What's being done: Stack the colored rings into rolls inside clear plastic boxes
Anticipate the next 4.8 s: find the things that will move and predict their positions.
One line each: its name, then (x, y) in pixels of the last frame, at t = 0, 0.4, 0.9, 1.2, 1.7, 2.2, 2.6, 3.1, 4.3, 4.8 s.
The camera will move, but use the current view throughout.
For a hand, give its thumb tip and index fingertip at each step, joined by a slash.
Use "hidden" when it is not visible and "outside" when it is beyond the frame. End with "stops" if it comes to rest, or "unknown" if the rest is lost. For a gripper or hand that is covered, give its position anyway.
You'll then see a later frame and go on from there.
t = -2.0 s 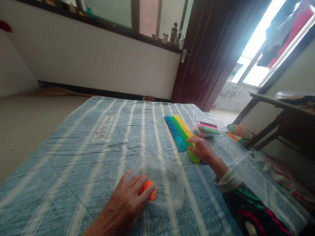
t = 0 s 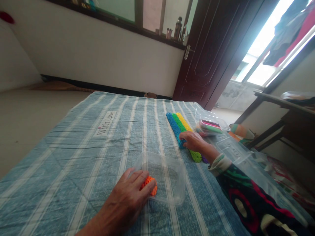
bunch of light blue rings: (182, 144) (180, 144) (163, 190) (160, 189) stops
left hand: (145, 190)/(155, 184) (147, 191)/(155, 186) (151, 190)/(158, 185) (151, 191)/(159, 184) (150, 190)/(158, 181) (151, 191)/(159, 182) (152, 192)/(162, 181) (155, 190)/(165, 188) (156, 190)/(161, 188) (156, 191)/(161, 188)
right hand: (185, 144)/(181, 142) (183, 145)/(180, 145) (167, 191)/(160, 194) (165, 188)/(157, 190) (164, 186)/(150, 171) (165, 189)/(150, 179) (162, 190)/(150, 181) (166, 190)/(149, 183) (183, 143)/(180, 135) (185, 140)/(181, 139)

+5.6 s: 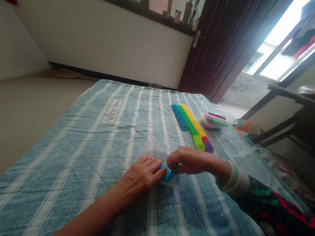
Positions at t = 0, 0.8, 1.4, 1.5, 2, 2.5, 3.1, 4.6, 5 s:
bunch of blue rings: (173, 172) (169, 175) stops
small bunch of dark blue rings: (184, 127) (184, 127) (184, 127) (184, 127) (184, 127) (184, 127) (184, 127) (183, 139) (177, 176)
left hand: (161, 174)/(165, 173) (160, 173)/(167, 168) (161, 177)/(171, 173) (161, 177)/(172, 174) (161, 177)/(171, 173) (163, 179)/(168, 176) (164, 177)/(166, 176) (164, 178)/(169, 175) (162, 176)/(172, 172)
right hand: (178, 172)/(173, 173) (173, 172)/(170, 172) (171, 171)/(167, 169) (171, 172)/(168, 170) (172, 171)/(165, 170) (182, 140)/(179, 136) (186, 128)/(183, 124) (183, 140)/(184, 137) (179, 175)/(176, 179)

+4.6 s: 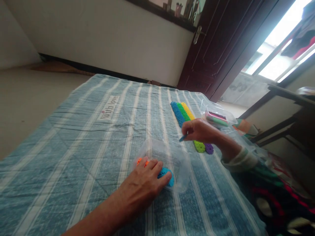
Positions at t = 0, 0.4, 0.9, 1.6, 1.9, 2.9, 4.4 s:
small bunch of dark blue rings: (183, 138) (176, 177) (175, 179) (172, 175) stops
left hand: (162, 179)/(167, 176) (161, 177)/(171, 173) (161, 177)/(170, 171) (152, 182)/(162, 166) (143, 151)/(144, 143) (144, 159)/(141, 156) (179, 124)/(176, 119)
right hand: (182, 140)/(184, 137) (179, 176)/(175, 180) (178, 175)/(168, 171) (177, 170)/(164, 164) (189, 154)/(184, 153) (193, 154)/(191, 156) (183, 157)/(179, 159)

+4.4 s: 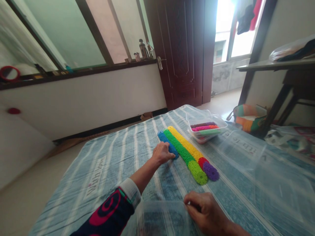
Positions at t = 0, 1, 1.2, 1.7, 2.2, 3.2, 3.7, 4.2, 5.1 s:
thick stack of dark blue rings: (174, 153) (174, 152) (174, 152) (174, 152) (174, 151) (142, 212) (122, 226) outside outside
left hand: (175, 156)/(170, 151) (174, 156)/(171, 148) (174, 157)/(171, 148) (174, 157)/(170, 151) (174, 155)/(171, 149) (144, 219)/(140, 220) (131, 231)/(127, 228) (135, 232)/outside outside/(124, 228)
right hand: (188, 206)/(185, 212) (189, 207)/(185, 212) (188, 206)/(185, 212) (188, 206)/(185, 212) (188, 207)/(185, 212) (173, 211)/(165, 197) (163, 211)/(159, 202) outside (139, 235)/outside

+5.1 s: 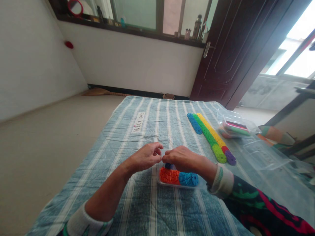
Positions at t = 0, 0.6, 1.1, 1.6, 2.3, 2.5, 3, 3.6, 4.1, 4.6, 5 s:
small bunch of dark blue rings: (198, 130) (198, 130) (198, 130) (198, 130) (196, 128) (196, 128) (195, 128) (195, 127) (195, 127) (189, 143) (174, 162)
left hand: (164, 158)/(166, 153) (165, 167)/(170, 149) (168, 162)/(169, 150) (168, 149)/(168, 155) stops
right hand: (173, 162)/(168, 166) (173, 163)/(169, 164) (174, 162)/(170, 162) (201, 130)/(196, 125) (198, 131)/(193, 124) (198, 131)/(193, 124) (198, 131)/(193, 126) (197, 131)/(194, 125) (198, 127)/(195, 127) (189, 145)/(188, 143) (176, 162)/(177, 165)

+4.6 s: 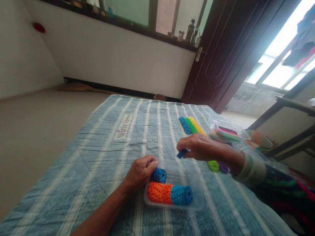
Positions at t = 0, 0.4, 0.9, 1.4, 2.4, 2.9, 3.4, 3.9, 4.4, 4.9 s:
small bunch of dark blue rings: (182, 153) (165, 177) (162, 178) (164, 176) (165, 173) (164, 174) (166, 175) stops
left hand: (159, 161)/(158, 169) (159, 162)/(157, 169) (159, 163)/(158, 169) (159, 172)/(162, 162) (164, 179)/(168, 169) (162, 178)/(164, 171) (157, 180)/(164, 173) stops
right hand: (183, 155)/(182, 154) (168, 177)/(169, 180) (168, 174)/(165, 179) (171, 175)/(165, 175) (170, 175)/(160, 167) (170, 175)/(162, 172) (189, 130)/(187, 127) (189, 132)/(185, 126) (189, 130)/(184, 126) (187, 130)/(185, 129)

